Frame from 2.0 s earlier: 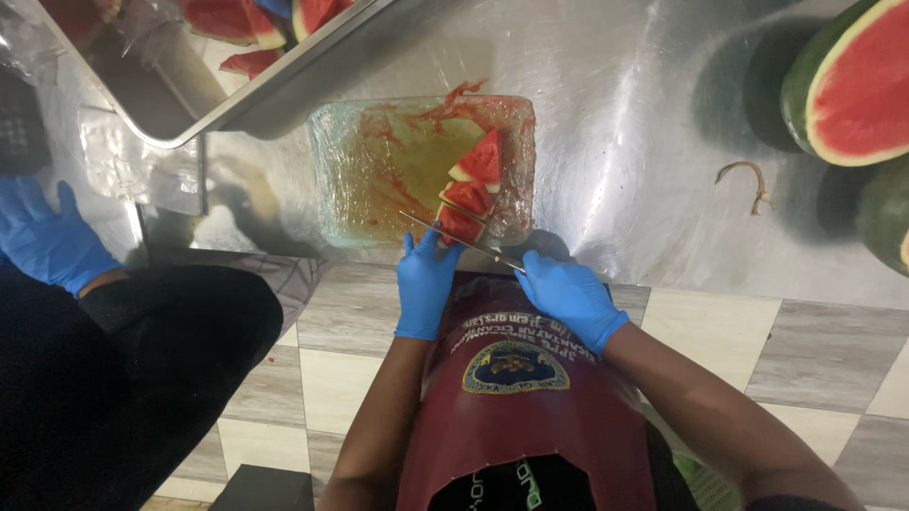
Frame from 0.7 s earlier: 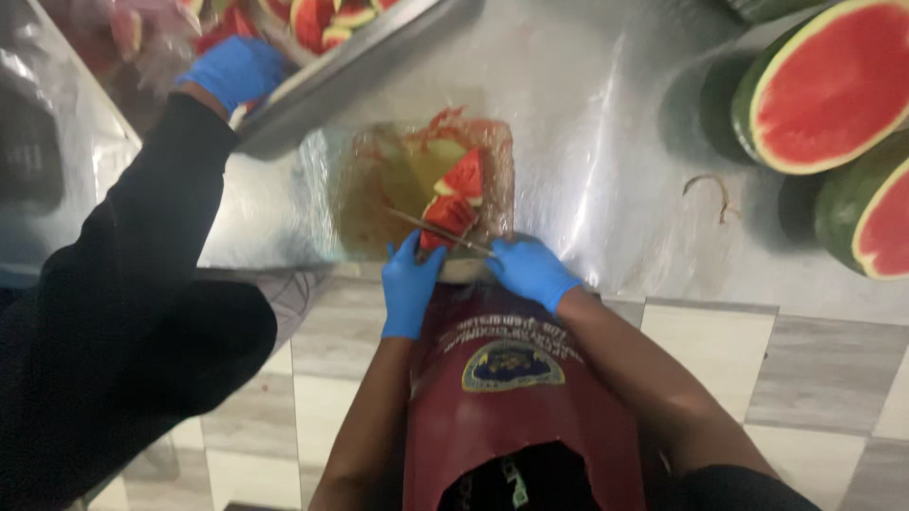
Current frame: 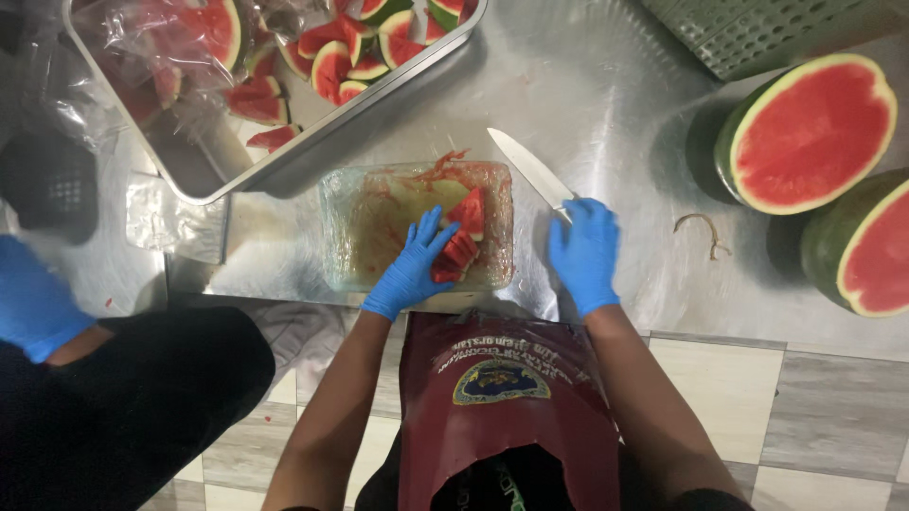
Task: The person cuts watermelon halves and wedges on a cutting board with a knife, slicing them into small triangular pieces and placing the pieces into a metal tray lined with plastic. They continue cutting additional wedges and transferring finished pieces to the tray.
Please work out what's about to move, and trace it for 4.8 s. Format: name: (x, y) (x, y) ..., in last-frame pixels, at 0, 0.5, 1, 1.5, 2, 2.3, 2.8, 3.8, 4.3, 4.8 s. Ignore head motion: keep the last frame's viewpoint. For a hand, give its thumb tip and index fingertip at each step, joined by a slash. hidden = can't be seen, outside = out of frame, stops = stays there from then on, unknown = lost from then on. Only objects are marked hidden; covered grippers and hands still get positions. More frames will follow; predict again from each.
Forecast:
steel kitchen knife: (543, 179) (564, 184) (564, 184) (564, 184) (564, 184) (564, 184) (566, 191) (749, 166) (772, 144) (535, 178)
bunch of watermelon slices: (454, 255) (456, 277) (436, 268) (251, 187) (243, 143) (213, 142) stops
triangular watermelon chunk: (469, 212) (472, 200) (452, 205) (469, 216) (332, 87) (300, 99) hidden hidden hidden hidden
watermelon half: (810, 136) (810, 136) (810, 136) (810, 136) (810, 136) (810, 136) (810, 136) (823, 140) (738, 142) (476, 239)
left hand: (455, 285)/(455, 226) (451, 292)/(453, 258) (450, 287)/(442, 248) (292, 199)/(264, 182) (273, 142)/(241, 140) (263, 188)/(209, 166) (417, 245)/(425, 225) (764, 80)/(754, 58) (689, 100)/(678, 94) (442, 239)/(415, 231)
right hand: (557, 227)/(567, 208) (447, 222)/(492, 185) (455, 232)/(474, 184) (480, 244)/(492, 206) (370, 122)/(366, 73) (324, 125)/(321, 85) (568, 226)/(588, 201) (724, 226)/(745, 221) (723, 200)/(725, 197) (536, 232)/(532, 223)

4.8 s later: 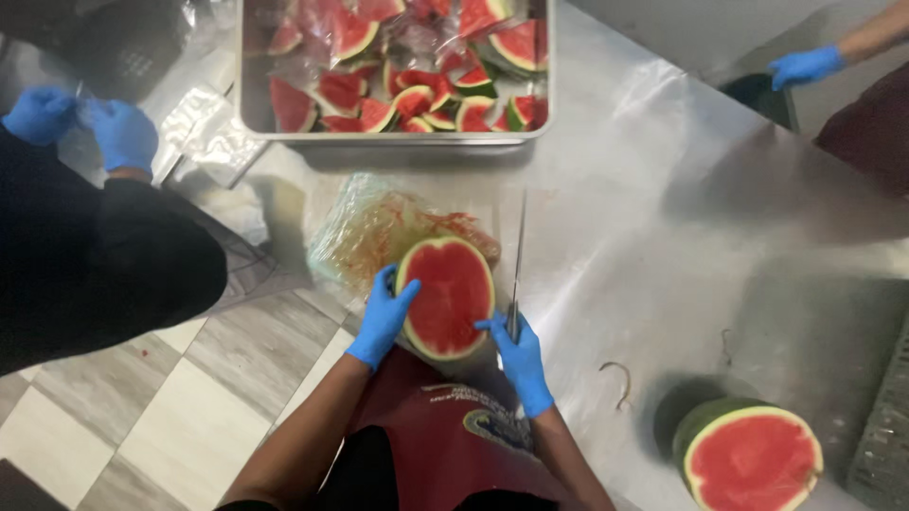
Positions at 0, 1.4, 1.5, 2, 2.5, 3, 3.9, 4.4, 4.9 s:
steel kitchen knife: (517, 277) (441, 376) (442, 378) (443, 379) (446, 370) (446, 361) (447, 332) (449, 341) (446, 350)
left hand: (419, 281)/(400, 262) (408, 280)/(399, 253) (408, 280)/(399, 254) (410, 282)/(399, 255) (413, 284)/(402, 258) (414, 283)/(402, 257) (417, 273)/(413, 253) (420, 272)/(419, 248) (419, 267)/(418, 246)
right hand: (495, 319)/(496, 310) (444, 433)/(451, 438) (445, 435)/(453, 440) (447, 436)/(453, 442) (447, 425)/(454, 431) (451, 413)/(459, 417) (462, 376)/(465, 371) (459, 390)/(471, 371) (459, 374)/(462, 358)

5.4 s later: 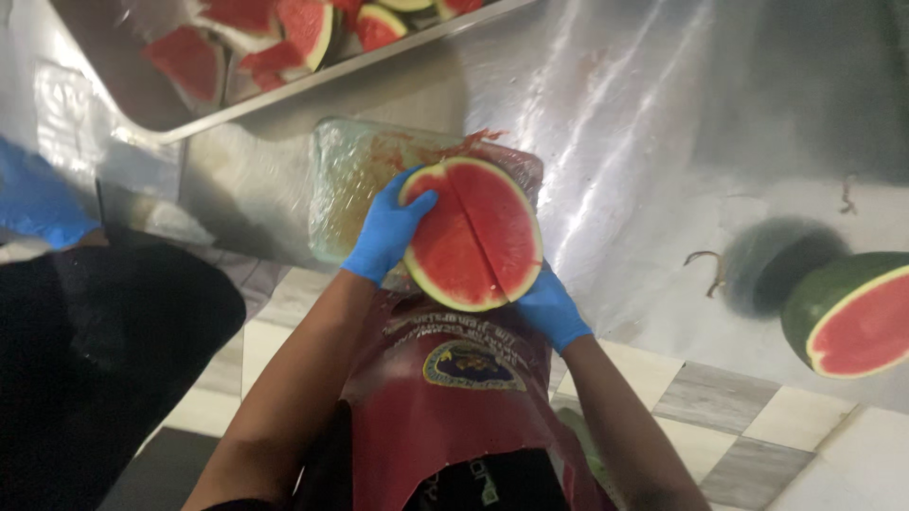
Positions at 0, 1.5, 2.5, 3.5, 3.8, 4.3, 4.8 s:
steel kitchen knife: hidden (609, 170) (524, 289) (503, 263) (493, 242) (486, 202) (501, 219)
watermelon half: (472, 234) (432, 239) (476, 219) (478, 216) (477, 214) hidden hidden
long watermelon wedge: hidden (560, 190) (573, 161) stops
long watermelon wedge: hidden hidden hidden hidden hidden (515, 190) (532, 171)
left hand: (433, 197)/(424, 171) (428, 252)/(370, 211) (463, 188)/(432, 142) (460, 185)/(423, 142) (455, 180)/(419, 139) (442, 159)/(424, 132) (430, 188)/(393, 144)
right hand: (498, 286)/(506, 252) (584, 226)/(623, 211) (530, 346)/(525, 342) (509, 312)/(520, 310) (500, 286)/(510, 277) (477, 240)/(490, 220) (510, 267)/(522, 261)

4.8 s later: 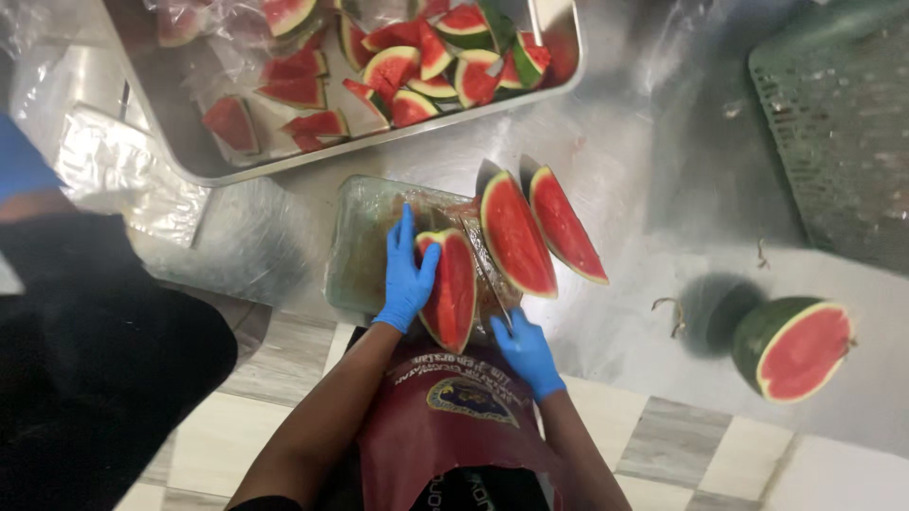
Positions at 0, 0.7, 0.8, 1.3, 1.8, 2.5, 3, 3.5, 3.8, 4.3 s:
steel kitchen knife: (487, 277) (565, 320) (583, 319) (598, 234) (707, 176) (675, 261) (495, 237) (506, 296) (497, 301) (492, 289)
long watermelon wedge: (565, 226) (565, 226) (565, 226) (576, 218) (695, 236) (652, 297) (454, 279) (460, 273) stops
long watermelon wedge: (517, 236) (505, 231) (505, 231) (515, 221) (624, 207) (639, 207) stops
wide watermelon wedge: (449, 290) (426, 268) (420, 269) (447, 233) (573, 162) (601, 155) stops
left hand: (436, 246)/(404, 207) (404, 271)/(363, 227) (397, 277)/(359, 239) (465, 248)/(407, 201) (569, 175)/(583, 105) (600, 336)/(599, 263) (437, 298)/(427, 251) (434, 302)/(437, 257) (437, 302)/(442, 260) (439, 308)/(445, 262)
right hand: (497, 320)/(506, 315) (528, 346)/(541, 344) (538, 341)/(558, 333) (567, 242)/(577, 229) (652, 219)/(688, 188) (625, 299)/(639, 274) (495, 290)/(477, 281) (544, 351)/(549, 342) (533, 353)/(540, 346) (523, 338)/(532, 336)

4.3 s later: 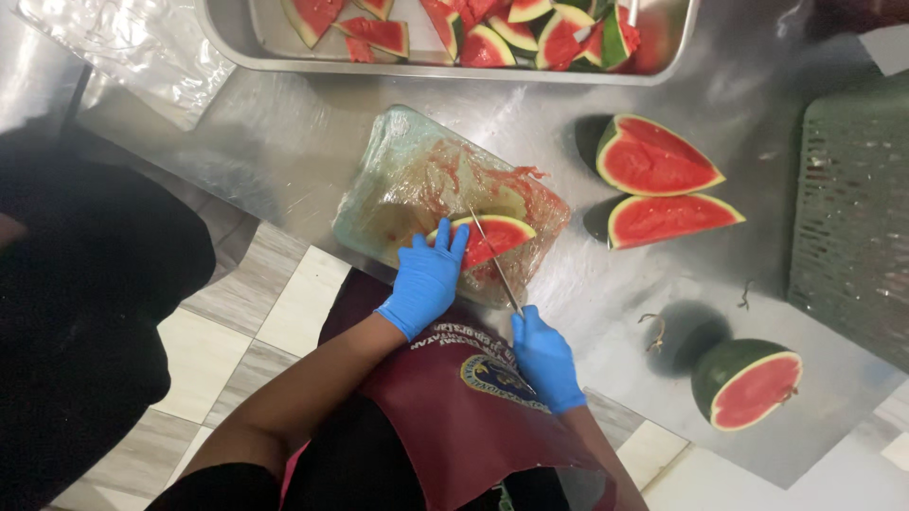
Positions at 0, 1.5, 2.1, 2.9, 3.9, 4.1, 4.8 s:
steel kitchen knife: (497, 264) (469, 263) (456, 248) (459, 243) (438, 246) (422, 227) (448, 254)
long watermelon wedge: (484, 240) (439, 214) (438, 220) (417, 208) (420, 225) (423, 227) (412, 221)
left hand: (441, 270)/(459, 225) (418, 242)/(411, 209) (419, 245)/(414, 216) (411, 231)/(399, 200) (416, 250)/(404, 210) (416, 255)/(406, 213) (400, 250)/(387, 217)
right hand: (516, 320)/(524, 320) (489, 325)/(499, 322) (465, 277)/(477, 277) (476, 293)/(489, 289) (463, 296)/(478, 298) (443, 273)/(459, 276) (463, 295)/(480, 293)

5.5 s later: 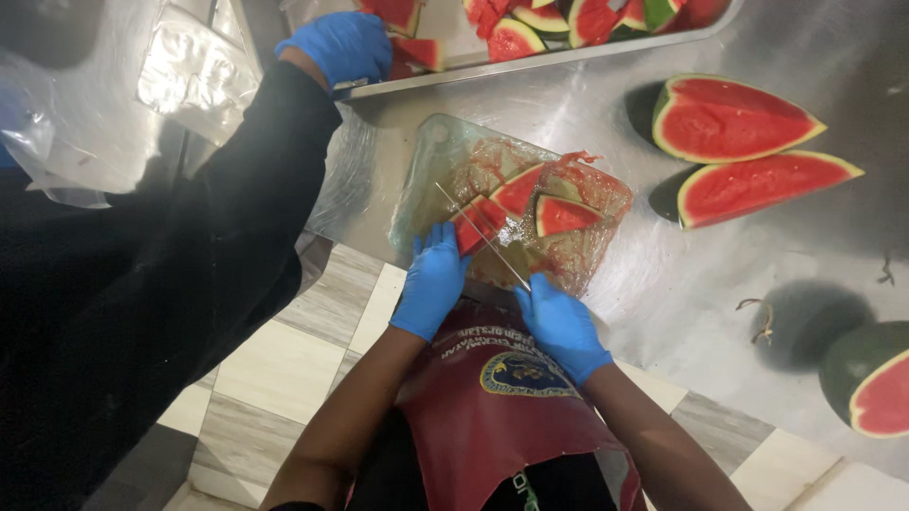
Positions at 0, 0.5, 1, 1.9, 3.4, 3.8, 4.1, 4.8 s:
steel kitchen knife: (486, 238) (474, 213) (481, 237) (468, 217) (467, 231) (463, 224) (473, 229) (473, 230)
right hand: (518, 291)/(536, 291) (500, 252)/(515, 247) (513, 292)/(533, 290) (496, 256)/(512, 252) (493, 269)/(510, 265) (488, 259)/(504, 255) (499, 268)/(515, 263) (492, 265)/(507, 257)

